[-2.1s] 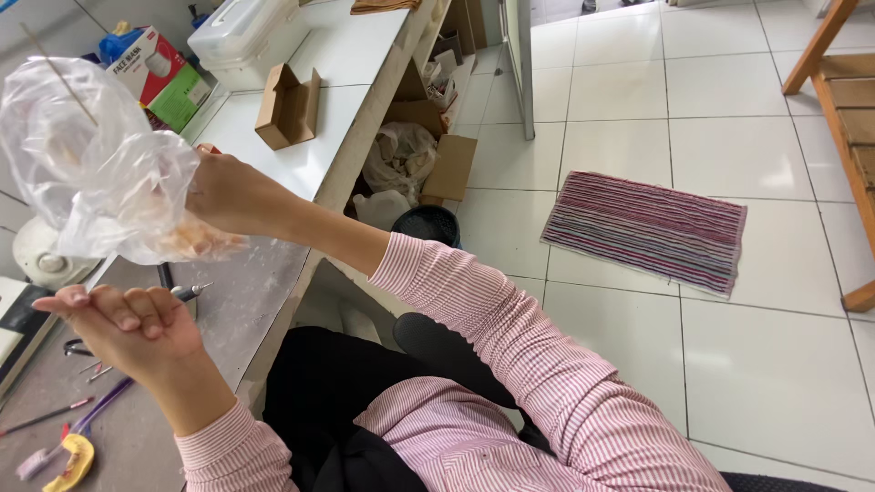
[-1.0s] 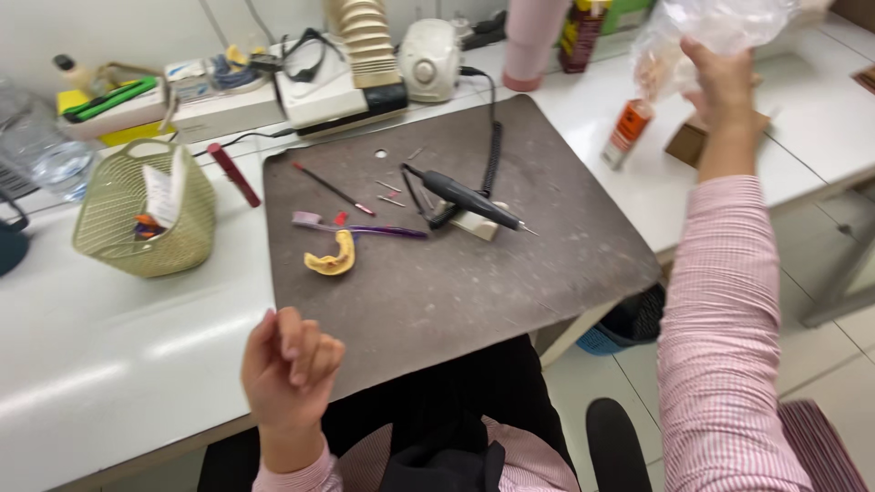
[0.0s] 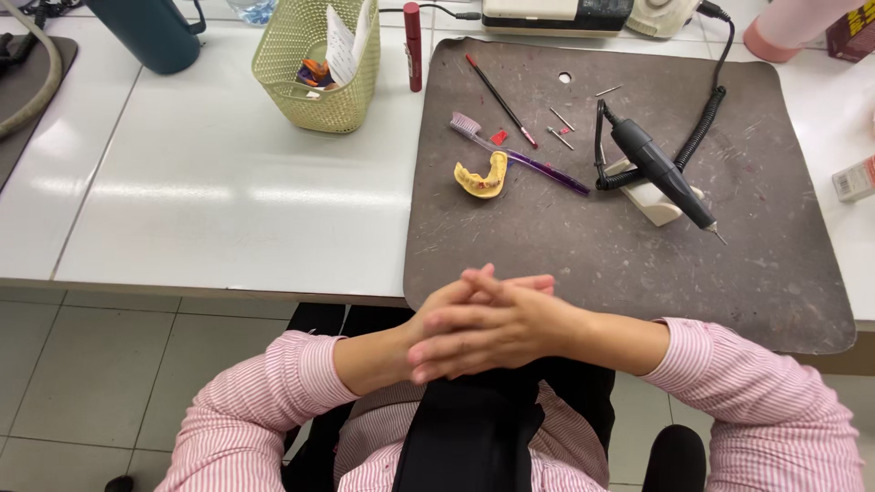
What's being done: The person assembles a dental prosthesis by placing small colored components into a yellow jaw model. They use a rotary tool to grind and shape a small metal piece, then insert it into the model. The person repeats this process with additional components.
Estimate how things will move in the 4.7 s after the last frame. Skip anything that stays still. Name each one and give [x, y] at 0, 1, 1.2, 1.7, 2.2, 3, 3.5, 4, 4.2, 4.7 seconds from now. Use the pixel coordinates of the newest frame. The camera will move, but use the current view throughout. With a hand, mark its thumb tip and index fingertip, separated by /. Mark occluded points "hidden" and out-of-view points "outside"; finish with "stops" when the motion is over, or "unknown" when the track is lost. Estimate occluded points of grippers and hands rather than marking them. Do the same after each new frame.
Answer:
yellow jaw model: [483, 180] [480, 195] [479, 192] [487, 187] [502, 185] [520, 173] [502, 118] [503, 130] [506, 138] [524, 186]
black rotary handpiece: [660, 171] [660, 171] [660, 171] [660, 171] [629, 152] [681, 80] [704, 124] stops
white handpiece stand: [654, 197] [654, 197] [654, 197] [635, 193] [619, 189] [663, 160] [686, 144] stops
purple toothbrush: [521, 156] [521, 156] [521, 156] [521, 156] [521, 156] [521, 156] [521, 150] [572, 83] [572, 92] [545, 121]
left hand: [475, 250]/[537, 269] [476, 218]/[479, 188] [472, 215]/[471, 166] [477, 208]/[480, 138] [480, 211]/[501, 159] [500, 206]/[520, 160] [489, 158]/[480, 113] [491, 165]/[489, 118] [495, 173]/[493, 130] [504, 215]/[522, 180]
right hand: [460, 378]/[413, 359] [496, 200]/[488, 188] [491, 199]/[493, 188] [554, 149]/[562, 152] [616, 211]/[614, 157] [641, 125]/[647, 91] [553, 177]/[553, 163] [605, 136]/[613, 131] [605, 142]/[614, 136] [607, 146]/[610, 132]

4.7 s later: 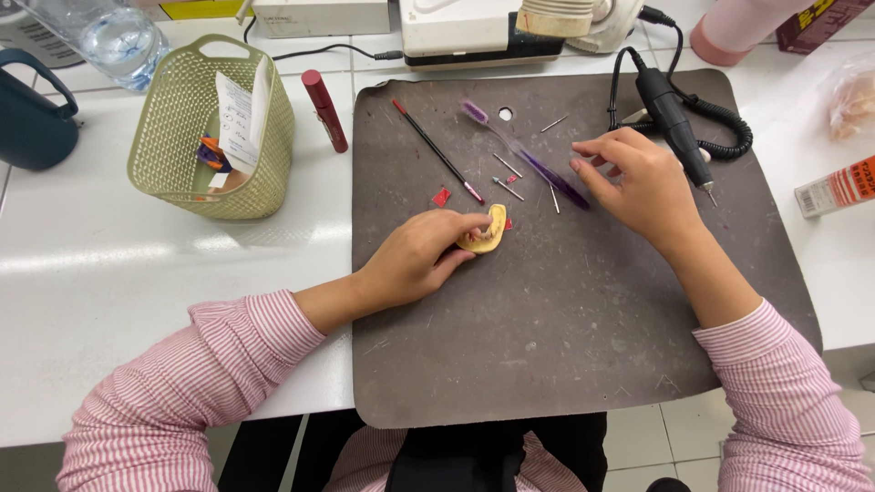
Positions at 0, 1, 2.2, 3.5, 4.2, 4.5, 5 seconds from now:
yellow jaw model: [488, 232] [435, 176] [431, 176] [431, 175] [443, 207] stops
dark blue articulating paper piece: hidden hidden hidden hidden [466, 186] [454, 199] [448, 212]
small red paper square: [507, 223] hidden [439, 202] [491, 233] stops
left hand: [468, 258]/[485, 220] [427, 202]/[413, 154] [427, 200]/[412, 155] [426, 202]/[410, 157] [442, 232]/[444, 188] [432, 208]/[435, 196] [433, 219]/[428, 219]
right hand: [576, 168]/[578, 151] [470, 202]/[471, 193] [467, 226]/[452, 208] [473, 213]/[461, 197] [478, 188]/[474, 181] [469, 199]/[465, 188] [465, 208]/[457, 196]

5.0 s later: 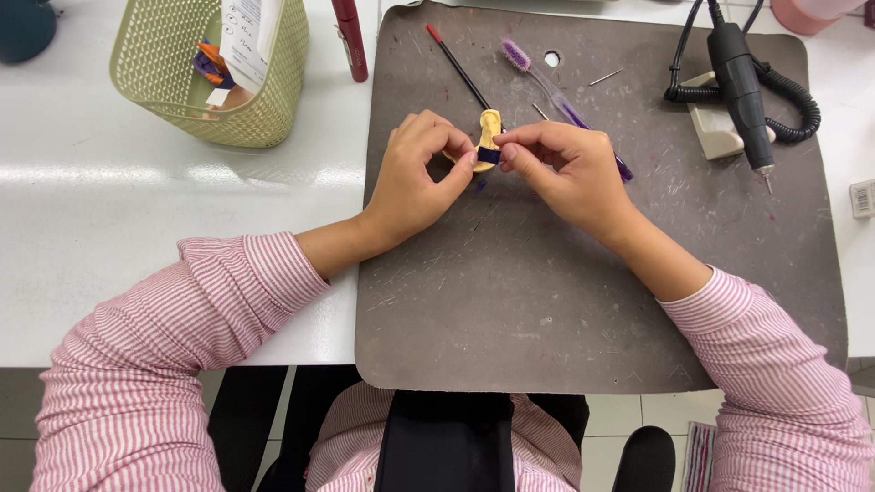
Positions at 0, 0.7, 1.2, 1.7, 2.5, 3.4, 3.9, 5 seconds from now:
dark blue articulating paper piece: [488, 154] [487, 162] [486, 167] [488, 152] [500, 138] [496, 138] stops
left hand: [470, 161]/[465, 160] [476, 161]/[474, 148] [479, 165]/[479, 161] [475, 159]/[474, 153] stops
right hand: [509, 153]/[501, 137] [504, 163]/[496, 147] [491, 180]/[494, 141] [502, 159]/[501, 148] [512, 143]/[515, 134] [507, 144]/[512, 138] [506, 144]/[510, 139] [501, 151]/[507, 144]

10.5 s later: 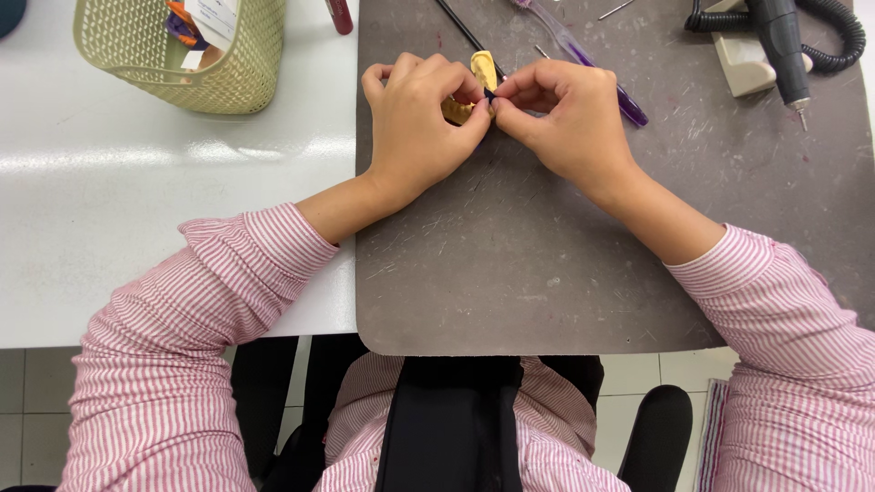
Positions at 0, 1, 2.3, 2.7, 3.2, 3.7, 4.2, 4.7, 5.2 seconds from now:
dark blue articulating paper piece: [489, 94] [493, 86] [492, 98] [505, 78] [494, 86] [490, 86] [488, 87] [490, 91] [493, 93]
right hand: [498, 103]/[502, 91] [505, 91]/[508, 84] [502, 108]/[505, 95] [515, 87]/[517, 78] [505, 93]/[507, 83] [500, 94]/[502, 86] [500, 91]/[502, 83] [500, 97]/[503, 88] [503, 103]/[506, 91]

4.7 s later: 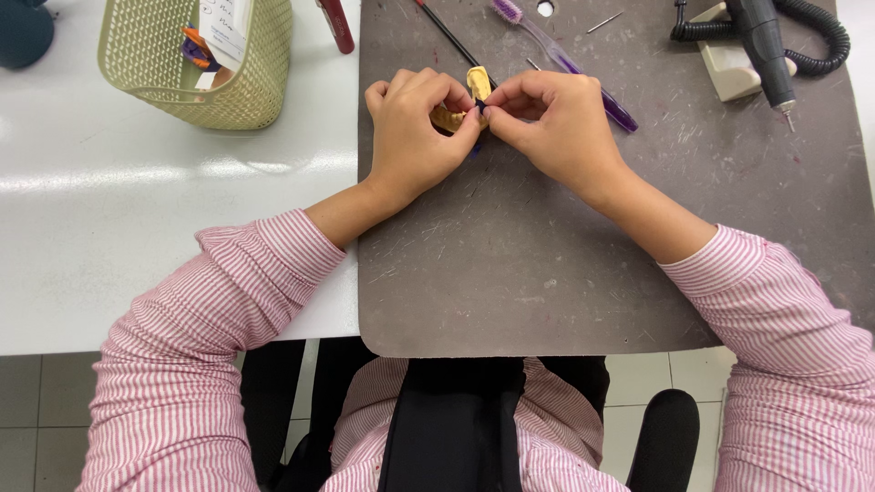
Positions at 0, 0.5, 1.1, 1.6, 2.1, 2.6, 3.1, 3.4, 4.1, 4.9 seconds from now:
dark blue articulating paper piece: [481, 105] [484, 107] [484, 94] [485, 93] [484, 93] [483, 96] [483, 100] [483, 104] [566, 53] [560, 56]
left hand: [475, 113]/[461, 117] [475, 110]/[465, 111] [475, 107]/[462, 108] [475, 107]/[463, 107] [473, 107]/[461, 108] [475, 107]/[461, 107] [476, 107]/[459, 110] [478, 107]/[462, 108] [475, 101]/[462, 103] [477, 107]/[474, 104]
right hand: [491, 111]/[493, 102] [493, 116]/[496, 105] [493, 99]/[493, 92] [493, 98]/[495, 92] [494, 97]/[497, 90] [492, 101]/[495, 93] [490, 107]/[492, 98] [489, 108]/[490, 97] [584, 34]/[598, 28] outside

